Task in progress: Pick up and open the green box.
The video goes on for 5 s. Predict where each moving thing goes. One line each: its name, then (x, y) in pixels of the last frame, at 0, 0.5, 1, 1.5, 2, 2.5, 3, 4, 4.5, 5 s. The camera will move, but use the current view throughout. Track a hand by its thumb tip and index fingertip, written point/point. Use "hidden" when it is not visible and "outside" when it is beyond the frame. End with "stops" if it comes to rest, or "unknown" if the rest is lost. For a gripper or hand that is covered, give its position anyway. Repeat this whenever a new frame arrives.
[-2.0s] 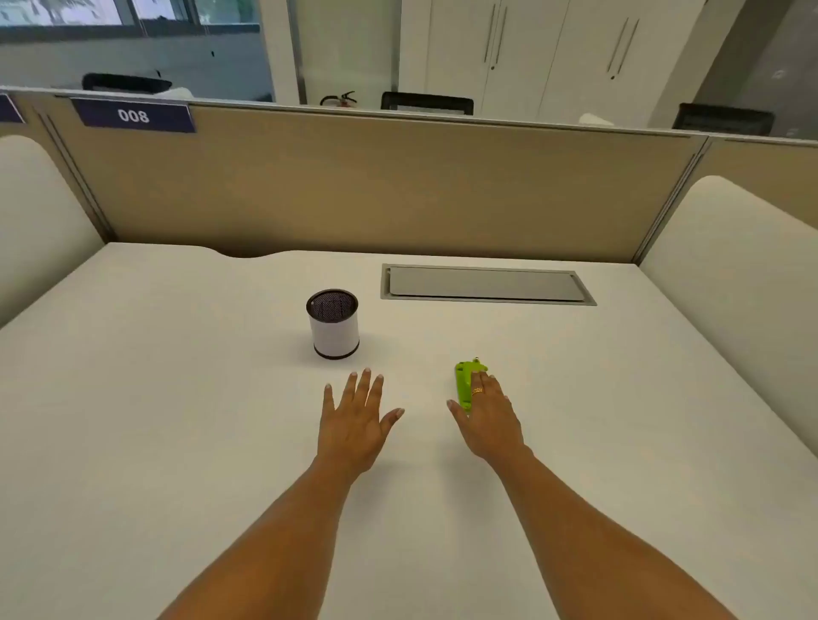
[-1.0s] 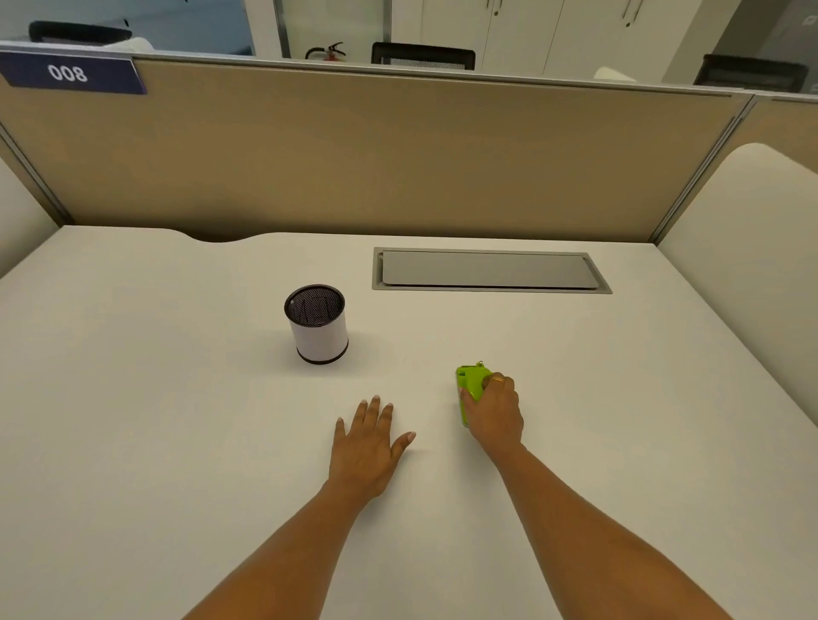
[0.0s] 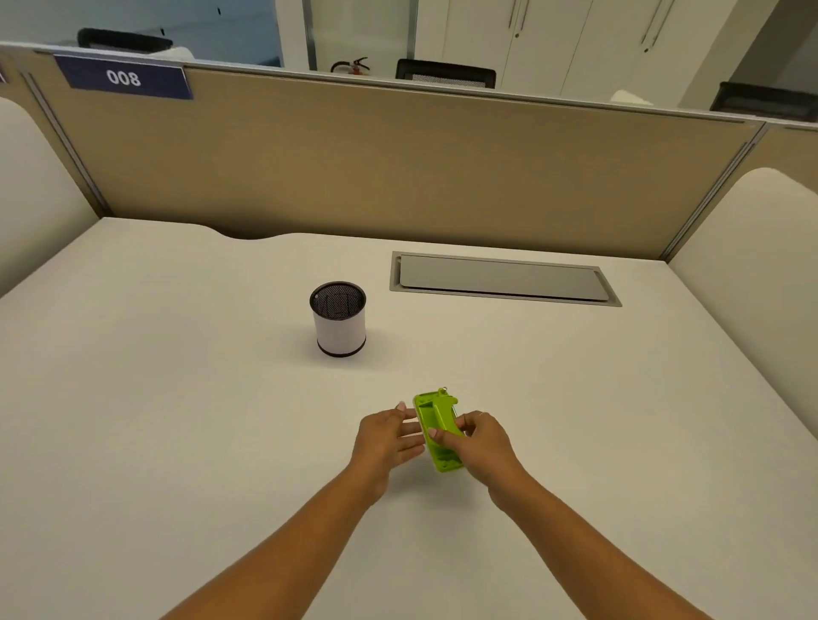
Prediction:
green hole punch (green box): (441, 431) (418, 470) (413, 482) (412, 483) (413, 480) (413, 473) stops
left hand: (402, 405)/(422, 415) (382, 434)/(399, 449) (377, 441)/(398, 454) (374, 441)/(395, 454) (379, 443)/(397, 451) (381, 444)/(399, 447) (384, 450)/(402, 451) (388, 464)/(407, 465) (386, 460)/(405, 460) (396, 472)/(409, 473)
right hand: (426, 427)/(448, 426) (401, 476)/(428, 459) (394, 492)/(422, 470) (393, 493)/(421, 470) (394, 486)/(422, 471) (394, 478)/(420, 465) (394, 473)/(416, 465) stops

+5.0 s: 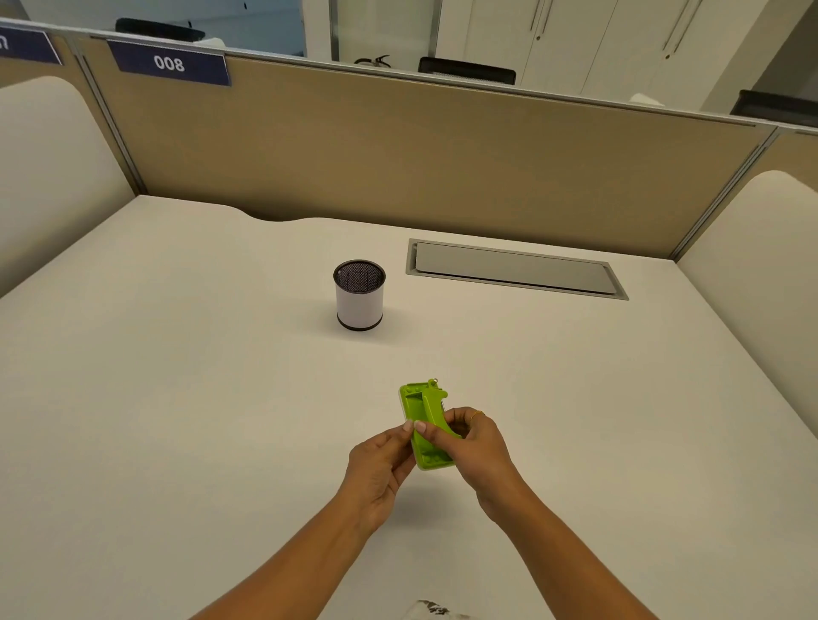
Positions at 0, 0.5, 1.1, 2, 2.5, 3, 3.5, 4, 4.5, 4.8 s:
left hand: (411, 425)/(423, 425) (409, 429)/(421, 429) (405, 432)/(419, 427) (419, 451)/(431, 447) (415, 451)/(428, 445) (418, 446)/(429, 444) (418, 452)/(429, 444) (414, 453)/(425, 444) (420, 450)/(428, 441) (414, 409)/(435, 415)
right hand: (414, 420)/(432, 420) (414, 421)/(432, 420) (413, 420)/(431, 419) (419, 418)/(435, 420) (416, 417)/(435, 416) (420, 405)/(435, 410) (418, 406)/(436, 410) (416, 404)/(434, 408) (419, 407)/(439, 408) (406, 424)/(430, 420)

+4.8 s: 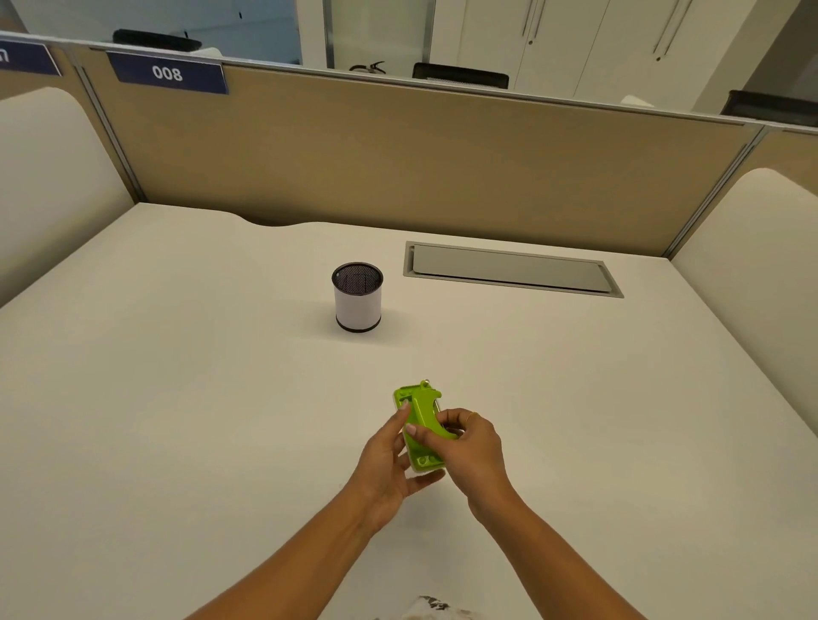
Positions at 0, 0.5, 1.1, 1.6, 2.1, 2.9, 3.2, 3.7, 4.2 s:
green hole punch (green box): (423, 426) (410, 435) (403, 431) (398, 417) (399, 416) (400, 406) (404, 396) (404, 387) (411, 398)
left hand: (413, 406)/(433, 411) (424, 409)/(423, 410) (412, 409)/(410, 407) (411, 397)/(403, 395) (410, 399)/(404, 395) (410, 390)/(404, 387) (413, 380)/(408, 377) (413, 372)/(409, 369) (415, 387)/(419, 380)
right hand: (405, 421)/(429, 417) (395, 435)/(415, 422) (436, 421)/(430, 419) (430, 434)/(418, 440) (429, 436)/(421, 437) (431, 425)/(423, 426) (434, 417)/(426, 416) (434, 409)/(426, 407) (431, 374)/(422, 383)

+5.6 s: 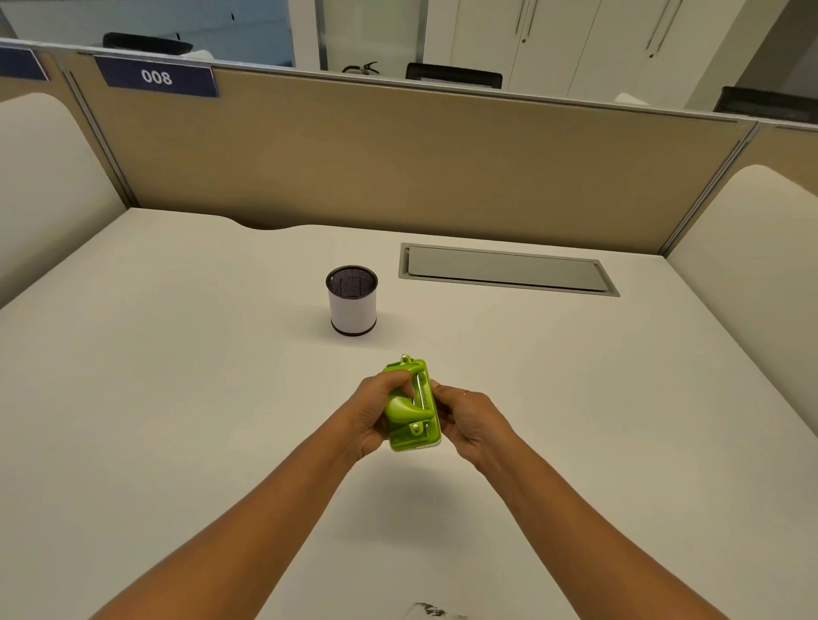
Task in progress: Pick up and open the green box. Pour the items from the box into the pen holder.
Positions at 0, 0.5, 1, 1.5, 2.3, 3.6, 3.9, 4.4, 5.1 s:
green hole punch (green box): (410, 404) (402, 400) (397, 398) (400, 397) (402, 387) (481, 335) (482, 336) (469, 377) (480, 408)
left hand: (412, 393)/(419, 387) (405, 389)/(410, 381) (401, 385)/(401, 384) (406, 366)/(407, 373) (367, 357)/(412, 364) (371, 357)/(413, 368) (373, 355)/(415, 364) (367, 361)/(408, 371) (366, 362)/(408, 373)
right hand: (424, 384)/(412, 389) (405, 379)/(410, 384) (379, 404)/(409, 385) (399, 404)/(415, 384) (402, 398)/(420, 379) (501, 380)/(466, 354) (500, 385)/(468, 355) (470, 389)/(484, 381) (481, 421)/(495, 413)

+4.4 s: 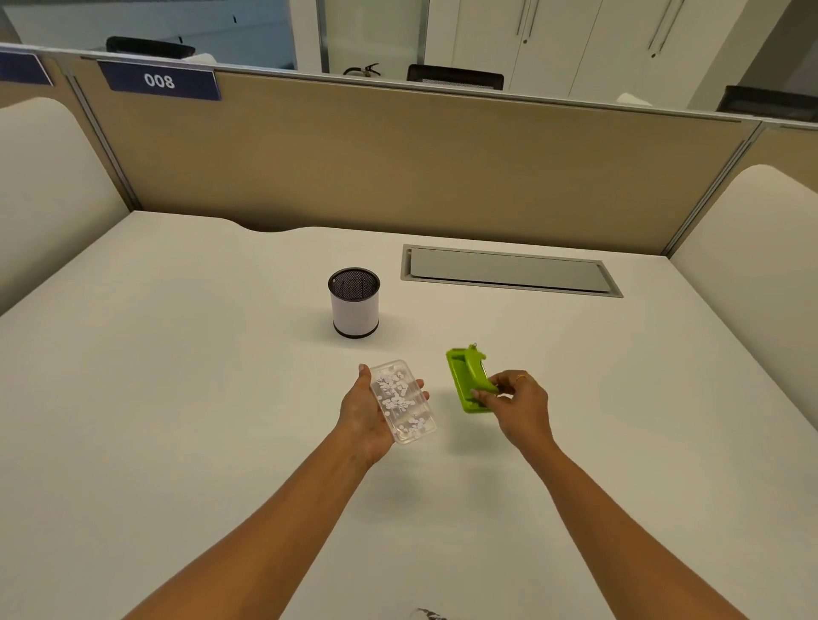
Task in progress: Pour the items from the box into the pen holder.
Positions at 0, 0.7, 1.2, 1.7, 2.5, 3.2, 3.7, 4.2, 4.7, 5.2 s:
green hole punch (green box): (472, 380) (483, 411) stops
transparent plastic tray: (403, 401) (404, 403) (393, 396) (389, 370) (373, 278) (361, 278) stops
white paper punch scraps: (399, 399) (400, 402) (389, 393) (388, 370) (374, 279) (357, 289) hidden hidden hidden hidden
left hand: (369, 364)/(410, 373) (369, 365)/(411, 376) (359, 363)/(403, 371) (350, 362)/(375, 354) (363, 304)/(323, 273) (375, 300)/(336, 273) stops
right hand: (472, 392)/(487, 384) (484, 423)/(498, 416) (428, 393)/(413, 409) (419, 374)/(401, 371) (392, 265)/(390, 274) (371, 255)/(373, 262) (361, 252)/(361, 260) (356, 259)/(357, 265) (352, 262)/(352, 265) (363, 246)/(362, 254)

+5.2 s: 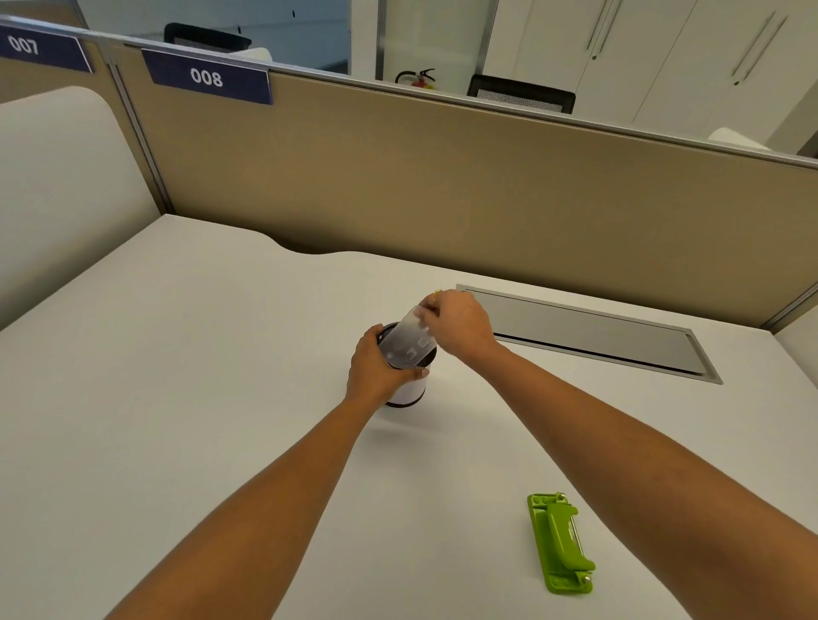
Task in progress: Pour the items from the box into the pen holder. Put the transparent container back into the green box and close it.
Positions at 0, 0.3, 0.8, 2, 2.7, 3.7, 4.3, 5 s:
transparent plastic tray: (410, 339) (419, 329) (421, 331) (442, 323) (451, 445) (450, 526) (442, 528) (442, 532)
left hand: (429, 368)/(387, 326) (430, 368)/(390, 327) (429, 369)/(386, 327) (438, 361)/(381, 316) (423, 404)/(451, 404) (404, 472)/(472, 489) (394, 478)/(464, 492) (398, 478)/(465, 495)
right hand: (424, 305)/(419, 310) (454, 307)/(444, 312) (449, 306)/(443, 305) (476, 325)/(467, 325) (474, 473)/(463, 471) (556, 527)/(572, 510) (541, 531)/(576, 526) (549, 524)/(556, 529)

